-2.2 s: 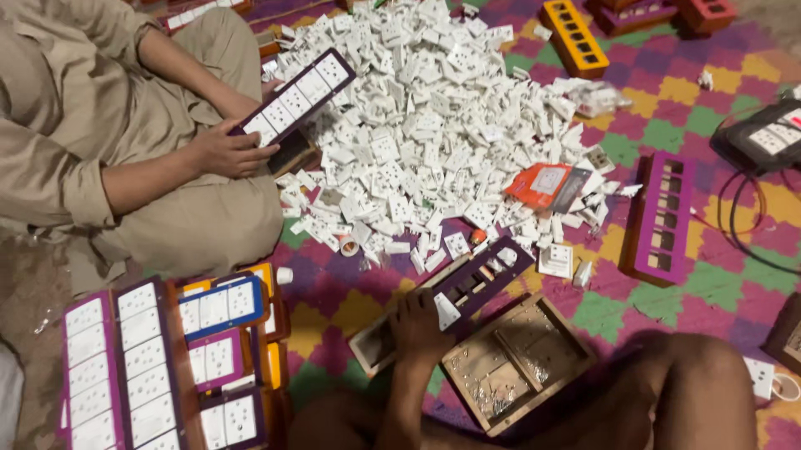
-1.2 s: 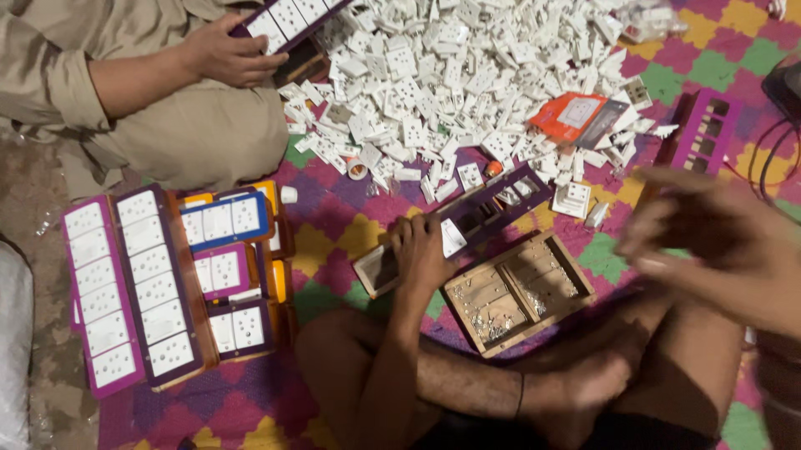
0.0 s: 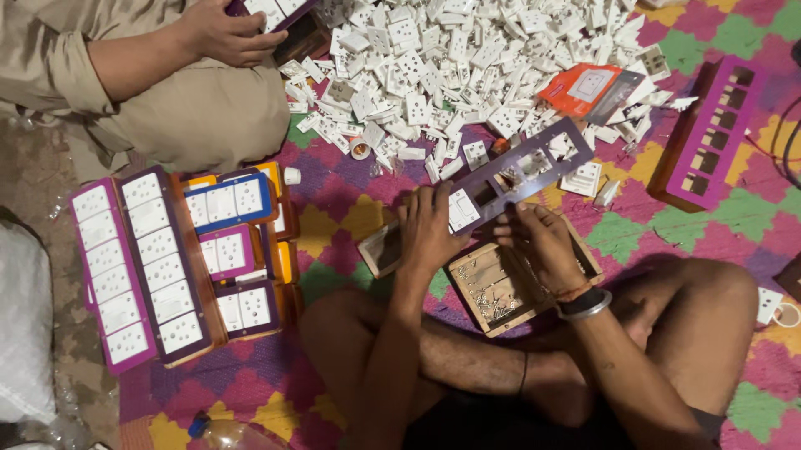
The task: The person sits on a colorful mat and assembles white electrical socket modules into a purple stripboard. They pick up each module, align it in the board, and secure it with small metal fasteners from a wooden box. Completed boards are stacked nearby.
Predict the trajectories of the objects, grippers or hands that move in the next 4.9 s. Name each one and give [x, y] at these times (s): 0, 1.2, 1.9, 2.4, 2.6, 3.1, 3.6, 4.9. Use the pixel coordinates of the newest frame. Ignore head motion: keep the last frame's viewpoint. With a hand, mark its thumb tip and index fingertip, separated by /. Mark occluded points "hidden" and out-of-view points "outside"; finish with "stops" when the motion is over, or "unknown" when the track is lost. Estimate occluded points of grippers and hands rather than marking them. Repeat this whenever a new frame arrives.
dark purple switchboard faceplate: [511, 177] [504, 184] [451, 147] [448, 147] [462, 150] [506, 177] [509, 173] [468, 146]
white socket module: hidden hidden hidden hidden [555, 127] [479, 192] [485, 187] [453, 199]
left hand: [467, 234]/[446, 181] [463, 234]/[444, 182] [430, 195]/[393, 170] [430, 202]/[390, 171] [438, 210]/[399, 166] [467, 226]/[444, 180] [477, 222]/[445, 175] [423, 224]/[456, 183]
right hand: [524, 211]/[513, 217] [523, 281]/[530, 267] [512, 203]/[514, 199] [509, 145]/[526, 136] [546, 132]/[558, 123] [500, 197]/[483, 186] [539, 170]/[542, 171] [532, 161]/[528, 166]

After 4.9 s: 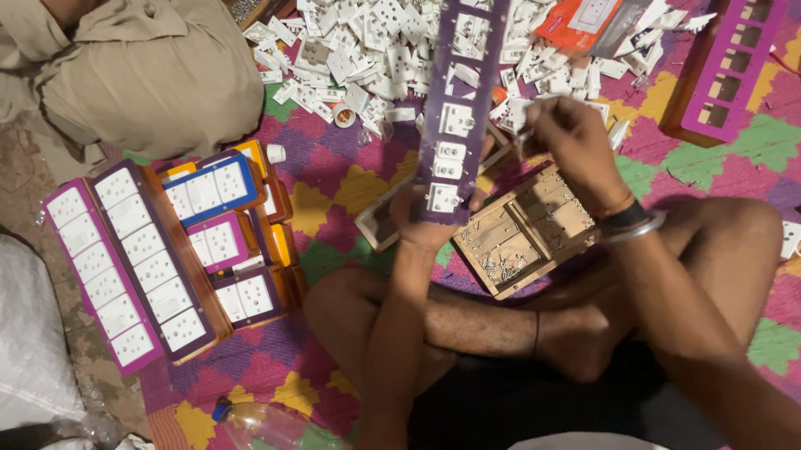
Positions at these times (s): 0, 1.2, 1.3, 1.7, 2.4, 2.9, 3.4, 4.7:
dark purple switchboard faceplate: [461, 100] [437, 97] [438, 97] [441, 99] [448, 97] [472, 105] [471, 106] [467, 100]
white socket module: [449, 160] [431, 154] [432, 153] [434, 155] [439, 156] [460, 161] stops
left hand: [419, 191]/[451, 143] [402, 177]/[430, 119] [404, 176]/[431, 120] [408, 176]/[434, 124] [410, 183]/[438, 137] [440, 190]/[470, 151] [436, 183]/[463, 151] [432, 182]/[464, 141]
right hand: [532, 108]/[528, 114] [536, 228]/[545, 213] [535, 227]/[543, 213] [536, 230]/[543, 215] [533, 229]/[544, 227] [495, 156]/[490, 162] [490, 151]/[492, 155] [526, 140]/[512, 130]

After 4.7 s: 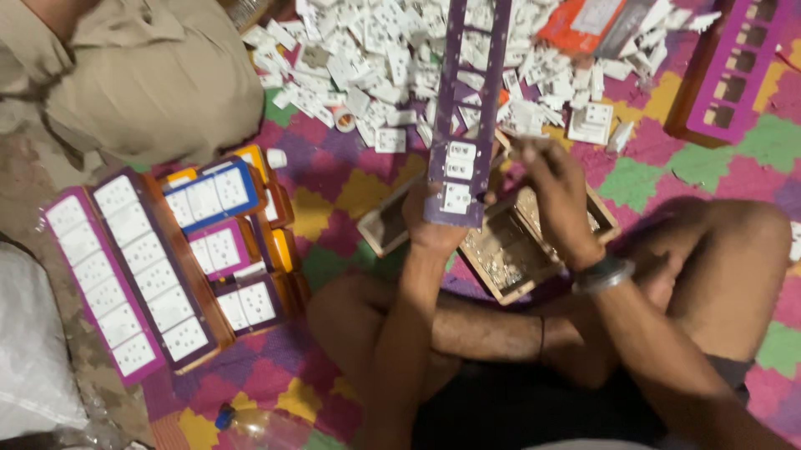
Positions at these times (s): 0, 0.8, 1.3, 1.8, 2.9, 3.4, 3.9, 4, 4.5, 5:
dark purple switchboard faceplate: [469, 103] [500, 104] [498, 103] [480, 98] [475, 97] [488, 101] [493, 105] [493, 104] [481, 104] [483, 102]
white socket module: [461, 160] [480, 157] [480, 157] [463, 153] [459, 153] [471, 154] [475, 154] [475, 154] [466, 156] [467, 155]
left hand: [435, 185]/[467, 144] [426, 166]/[472, 146] [427, 173]/[472, 150] [419, 170]/[452, 158] [419, 170]/[449, 156] [429, 170]/[470, 157] [433, 171]/[472, 160] [433, 171]/[472, 160] [423, 171]/[458, 158] [425, 171]/[458, 158]
right hand: [529, 142]/[515, 133] [524, 113]/[525, 120] [530, 122]/[530, 128] [544, 194]/[551, 182] [545, 235]/[555, 229] [507, 178]/[503, 179] [497, 167]/[494, 169] [496, 169]/[494, 171] [490, 173]/[487, 164] [485, 177]/[484, 162]

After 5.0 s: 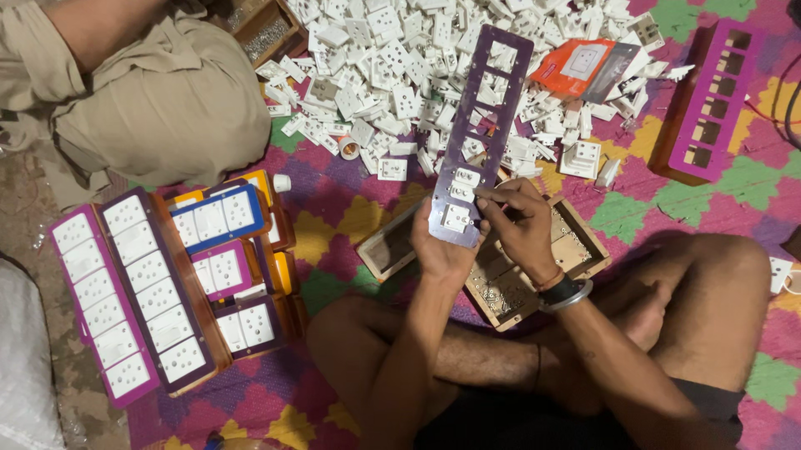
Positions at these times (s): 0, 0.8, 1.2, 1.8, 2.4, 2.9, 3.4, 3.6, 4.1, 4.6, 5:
dark purple switchboard faceplate: [479, 136] [480, 132] [490, 135] [494, 137] [481, 136] [485, 138] [500, 141] [500, 142] [493, 138] [484, 133] [492, 136]
white socket module: [464, 185] [465, 180] [471, 184] [474, 185] [467, 184] [471, 183] [482, 184] [482, 187] [479, 183] stops
left hand: [423, 199]/[455, 188] [423, 196]/[451, 182] [427, 198]/[462, 183] [433, 200]/[468, 186] [425, 198]/[457, 187] [429, 197]/[466, 187] [439, 199]/[472, 188] [438, 201]/[471, 190] [436, 201]/[466, 187] stops
right hand: [481, 206]/[480, 192] [492, 215]/[483, 189] [482, 211]/[485, 192] [490, 205]/[496, 193] [496, 234]/[487, 203] [509, 212]/[506, 194] [498, 205]/[500, 193] [491, 213]/[506, 208] [510, 228]/[497, 197] [507, 228]/[491, 208] [509, 227]/[498, 203]

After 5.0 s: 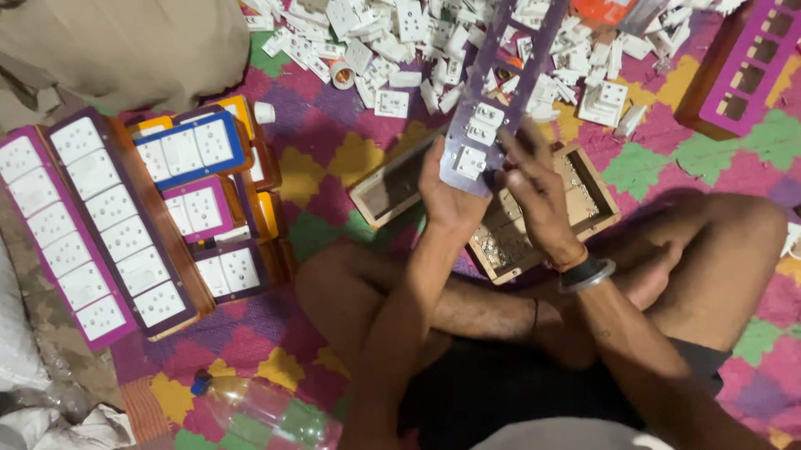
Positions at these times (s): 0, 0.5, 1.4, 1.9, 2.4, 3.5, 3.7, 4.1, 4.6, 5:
dark purple switchboard faceplate: [506, 71] [482, 65] [494, 68] [512, 74] [526, 83] [521, 100] [513, 102] [510, 99] [521, 89] [517, 86]
white socket module: [483, 124] [463, 119] [469, 123] [485, 127] [498, 130] hidden hidden hidden [497, 129] [492, 129]
left hand: [434, 139]/[465, 126] [416, 135]/[452, 125] [426, 135]/[456, 126] [443, 137]/[470, 131] [456, 136]/[486, 133] [467, 139]/[488, 133] [463, 140]/[483, 132] [458, 135]/[483, 132] stops
right hand: [515, 176]/[505, 150] [520, 195]/[525, 178] [522, 204]/[520, 194] [539, 144]/[535, 140] [504, 112]/[506, 110] [493, 139]/[497, 121] [487, 152]/[498, 122] [491, 139]/[502, 118] [508, 107]/[523, 112] [506, 105]/[514, 109]

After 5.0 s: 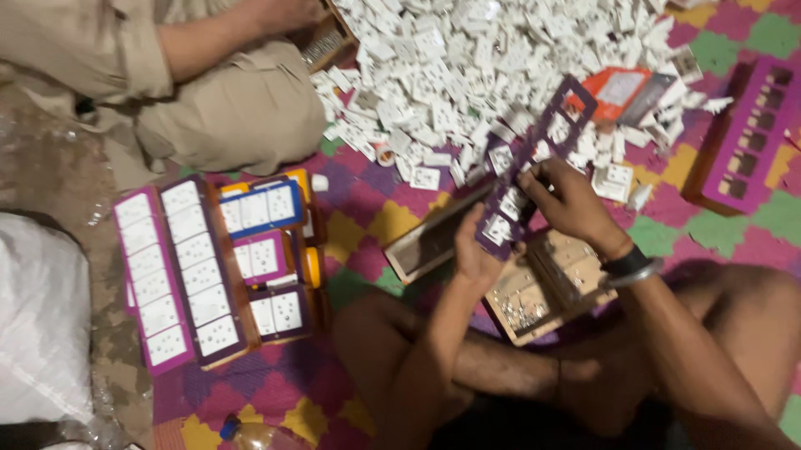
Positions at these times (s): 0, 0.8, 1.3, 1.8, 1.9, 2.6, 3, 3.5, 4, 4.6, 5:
dark purple switchboard faceplate: [534, 166] [535, 163] [534, 168] [525, 172] [526, 174] [522, 168] [521, 164] [529, 167] [537, 172] [499, 155] [482, 156]
white socket module: [513, 202] [510, 204] [509, 208] hidden hidden hidden hidden hidden hidden [481, 194] [467, 192]
left hand: [477, 205]/[506, 205] [476, 206]/[504, 202] [477, 205]/[506, 203] [470, 203]/[500, 204] [471, 206]/[498, 206] [469, 204]/[494, 201] [470, 207]/[495, 201] [479, 210]/[503, 198] [485, 208]/[509, 200] [446, 199]/[471, 191] [429, 199]/[460, 195]
right hand: [525, 181]/[532, 185] [517, 188]/[521, 175] [517, 191]/[522, 183] [504, 192]/[517, 190] [506, 185]/[522, 184] [511, 179]/[513, 185] [509, 181]/[510, 186] [516, 183]/[525, 180] [519, 183]/[533, 179] [528, 228]/[529, 220] [539, 275]/[536, 254]

